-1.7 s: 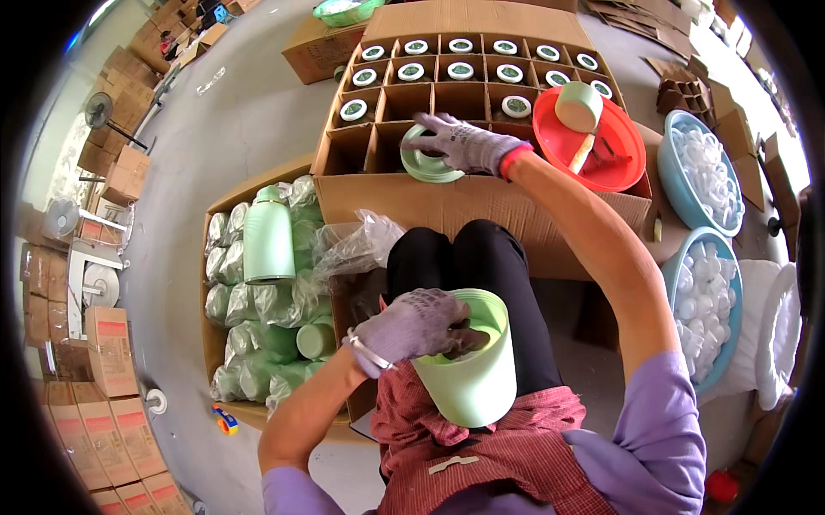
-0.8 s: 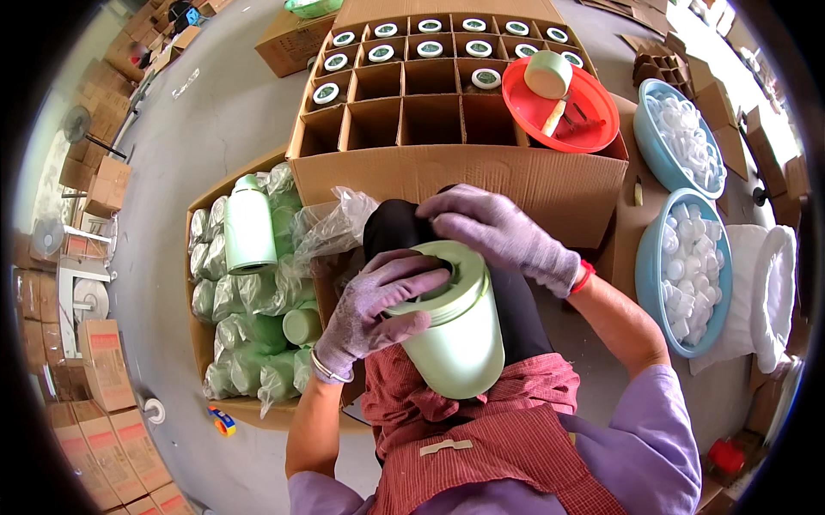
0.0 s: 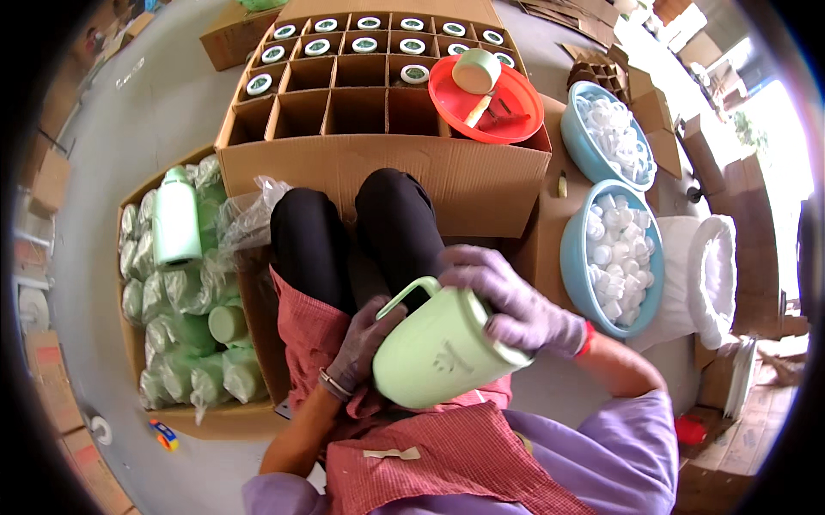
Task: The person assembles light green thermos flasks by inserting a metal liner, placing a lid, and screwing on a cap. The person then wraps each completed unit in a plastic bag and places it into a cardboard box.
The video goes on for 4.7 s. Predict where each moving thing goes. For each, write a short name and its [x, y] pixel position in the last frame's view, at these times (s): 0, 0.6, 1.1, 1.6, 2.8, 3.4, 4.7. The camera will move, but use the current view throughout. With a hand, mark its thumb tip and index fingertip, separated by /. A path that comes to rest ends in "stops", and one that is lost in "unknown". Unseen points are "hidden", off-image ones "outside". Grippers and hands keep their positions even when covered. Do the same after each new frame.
light green thermos flask body: [441, 348] [420, 312] [427, 258] [405, 255] [308, 303] [324, 320] [400, 322]
round green thermos base lid: [496, 328] [495, 276] [508, 245] [481, 222] [351, 279] [368, 290] [421, 261]
red-handled tool: [505, 117] [505, 117] [505, 117] [505, 117] [435, 280] [449, 329] [435, 230]
left hand: [400, 314]/[407, 309] [357, 287]/[371, 271] [387, 255]/[394, 227] [330, 218]/[347, 211] [277, 248]/[298, 255] [295, 280]/[303, 263] [342, 308]/[348, 300]
right hand: [490, 340]/[449, 281] [508, 293]/[476, 211] [477, 221]/[464, 173] [502, 195]/[467, 144] [422, 271]/[425, 256] [425, 301]/[422, 283] [433, 263]/[442, 238]

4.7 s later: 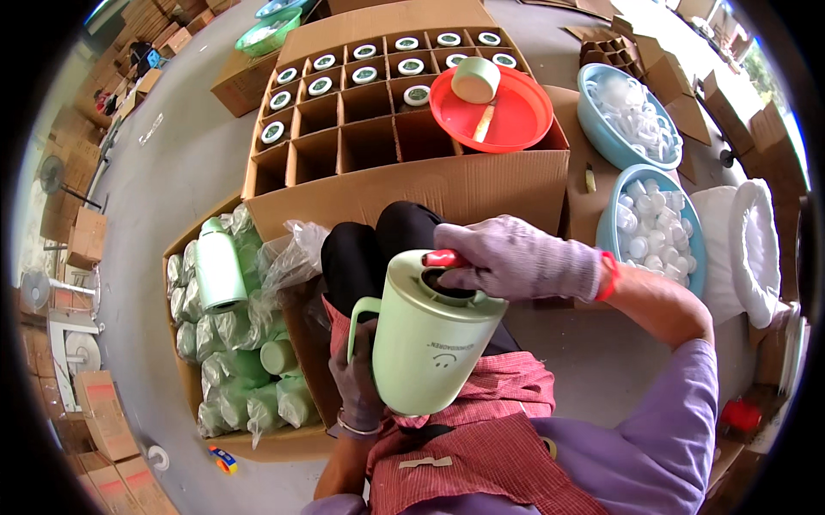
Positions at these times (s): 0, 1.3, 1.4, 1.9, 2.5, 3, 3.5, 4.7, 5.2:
light green thermos flask body: [432, 345] [331, 269] [337, 263] [323, 249] [294, 238] [310, 283] [417, 358] stops
round green thermos base lid: [446, 285] hidden hidden hidden hidden [236, 329] hidden hidden hidden
red-handled tool: [442, 260] [512, 123] stops
white plastic stopper: hidden [596, 216] [506, 248] [420, 226] hidden hidden hidden hidden hidden
light green cup cap: [476, 80] [476, 80] [476, 80] [476, 80] [391, 157] [394, 227] [398, 292] [392, 285] [392, 285]
clear plastic bag: hidden hidden hidden hidden hidden hidden hidden [219, 263] [292, 180]
left hand: [374, 338]/[381, 330] [308, 328]/[322, 301] [324, 324]/[327, 295] [329, 316]/[338, 293] [295, 305]/[302, 278] [313, 336]/[300, 302] [331, 367]/[320, 346] [164, 255]/[159, 233] [313, 236]/[299, 211]
right hand: [445, 292]/[453, 265] [588, 237]/[608, 207] [497, 269]/[529, 216] [397, 231]/[390, 180] [407, 127]/[388, 106] [377, 177]/[354, 176] [384, 287]/[362, 275] [279, 279]/[266, 245] [339, 169]/[325, 151]

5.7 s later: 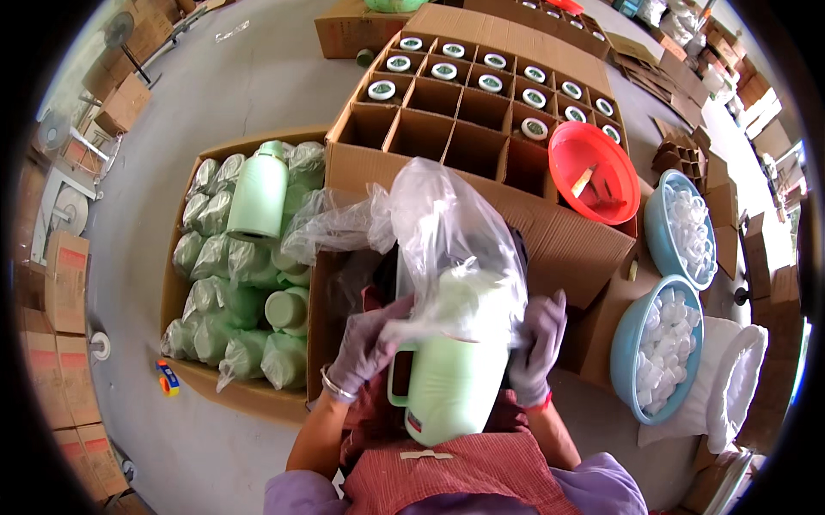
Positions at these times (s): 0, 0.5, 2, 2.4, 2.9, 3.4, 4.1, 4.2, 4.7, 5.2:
light green thermos flask body: [454, 376] [443, 368] [252, 301] stops
light green cup cap: [472, 299] [455, 305] hidden hidden hidden hidden hidden hidden hidden hidden
clear plastic bag: [454, 257] [449, 345] [249, 299] stops
light green thermos flask body: [294, 322] [294, 322] [292, 320] [270, 311] [434, 374] [438, 387] [405, 205] [411, 209] [397, 229] [388, 238]
light green cup cap: [286, 309] [286, 309] [283, 308] [235, 274] [523, 180] [621, 184] stops
wooden-handled knife: [583, 182] [583, 182] [583, 182] [583, 182] [583, 182] [583, 182] [513, 291] [496, 285] [485, 302] [485, 371]
left hand: [401, 336]/[403, 297] [368, 394]/[373, 363] [254, 351]/[240, 341] [266, 335]/[233, 277] [343, 285]/[426, 274] [375, 433]/[406, 325] [439, 281]/[451, 208] [449, 286]/[465, 224] [452, 287]/[462, 257] [447, 294]/[432, 267]
right hand: [522, 324]/[530, 305] [494, 437]/[491, 430] [289, 327]/[271, 294] [256, 337]/[228, 220] [541, 192]/[549, 157] [576, 175]/[585, 168] [527, 307]/[518, 267] [518, 312]/[512, 283] [497, 318]/[500, 307] [460, 345]/[453, 364]

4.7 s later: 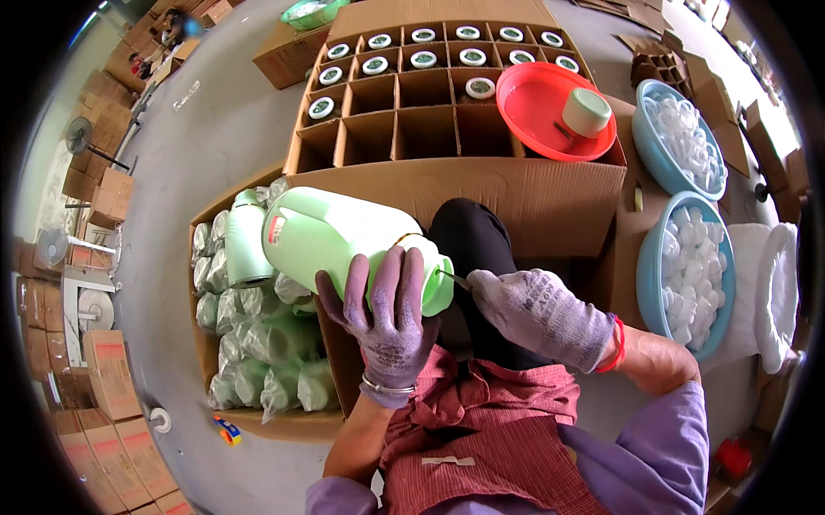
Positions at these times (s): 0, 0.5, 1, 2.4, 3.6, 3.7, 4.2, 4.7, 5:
light green thermos flask body: [351, 245] [345, 255] [349, 249] [457, 362] [447, 357] [446, 350] [435, 353] [445, 332] [445, 332]
wooden-handled knife: [469, 286] [485, 357] [435, 372] [549, 117] stops
round green thermos base lid: hidden hidden hidden [443, 323] [444, 291] [441, 286] [348, 226] [421, 167] [439, 97]
left hand: [423, 283]/[414, 254] [421, 290]/[390, 272] [417, 285]/[360, 274] [377, 303]/[405, 281] [323, 315]/[372, 299] [348, 309]/[378, 260] [327, 278]/[373, 226] [414, 273]/[431, 252] [431, 280]/[439, 241]
right hand: [479, 301]/[481, 288] [445, 339]/[447, 358] [421, 329]/[390, 345] [484, 317]/[473, 302] [507, 283]/[513, 228] [481, 312]/[475, 257] [393, 260]/[350, 237] [427, 165]/[416, 147] [392, 104]/[397, 86]

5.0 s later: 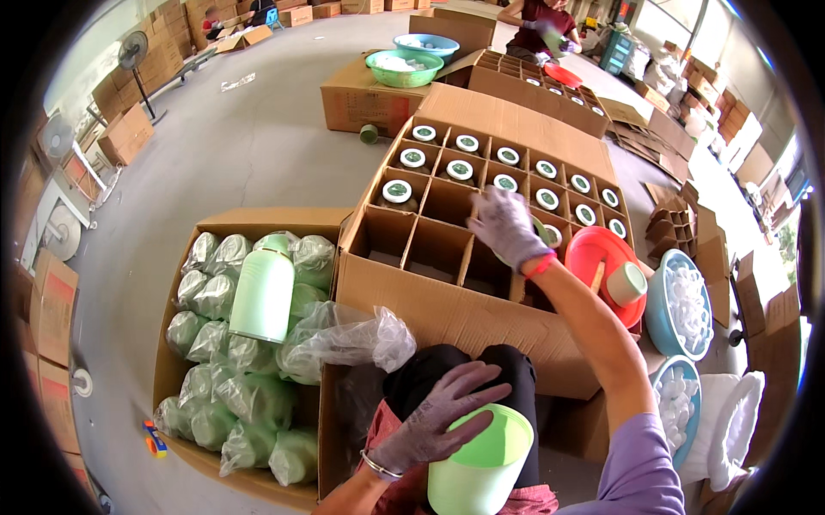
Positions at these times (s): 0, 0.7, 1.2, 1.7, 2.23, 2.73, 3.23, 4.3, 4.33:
light green thermos flask body: [480, 463] [480, 463] [480, 463] [452, 480] [383, 466] [395, 457] [461, 469] [482, 479] [483, 478]
round green thermos base lid: [541, 236] [541, 236] [541, 236] [541, 236] [541, 236] [541, 236] [541, 236] [467, 423] [474, 426]
shiny silver flask liner: [397, 193] [411, 204] [463, 321] [422, 436] [427, 462] [438, 452] [464, 451] hidden hidden
left hand: [486, 418]/[507, 389] [344, 258]/[378, 252] [406, 302]/[443, 285] [432, 477]/[431, 404] [369, 481]/[365, 450] [367, 464]/[363, 432] [470, 458]/[449, 439] [478, 468]/[489, 429] [481, 470]/[492, 432]
right hand: [468, 220]/[479, 203] [445, 201]/[426, 153] [511, 385]/[532, 334] [519, 497]/[518, 470] outside/[454, 460] [478, 513]/[493, 436] [526, 305]/[518, 284] [528, 361]/[510, 358] [523, 372]/[505, 365]

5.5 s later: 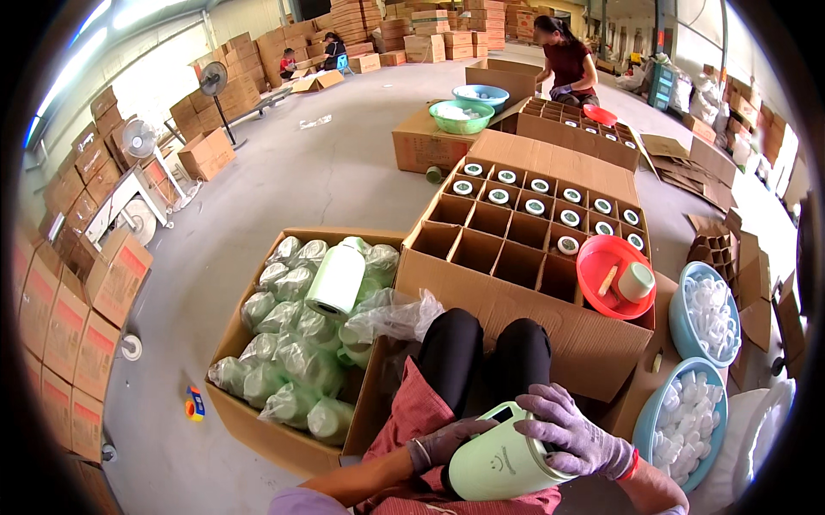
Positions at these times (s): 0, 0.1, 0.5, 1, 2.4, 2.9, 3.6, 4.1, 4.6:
red-handled tool: hidden hidden hidden hidden hidden [626, 297] [572, 343] [544, 342] [607, 299]
light green thermos flask body: [505, 461] [508, 459] [505, 470] [524, 358] [493, 366] [446, 353] [442, 357] [462, 378] [481, 424]
round green thermos base lid: [548, 440] [557, 440] [567, 481] [581, 365] [533, 363] [482, 354] [473, 354] [504, 363] [496, 390]
left hand: [496, 422]/[513, 431] [497, 423]/[513, 432] [504, 421]/[517, 428] [491, 348]/[504, 334] [447, 322]/[460, 318] [403, 309]/[406, 304] [411, 331]/[421, 316] [412, 348]/[415, 333] [439, 414]/[459, 383]
right hand: [549, 455]/[523, 417] [556, 447]/[535, 407] [556, 466]/[537, 440] [580, 334]/[562, 310] [541, 389]/[538, 307] [607, 297]/[608, 295] [567, 338]/[565, 327] [529, 358]/[539, 345] [621, 308]/[623, 303]

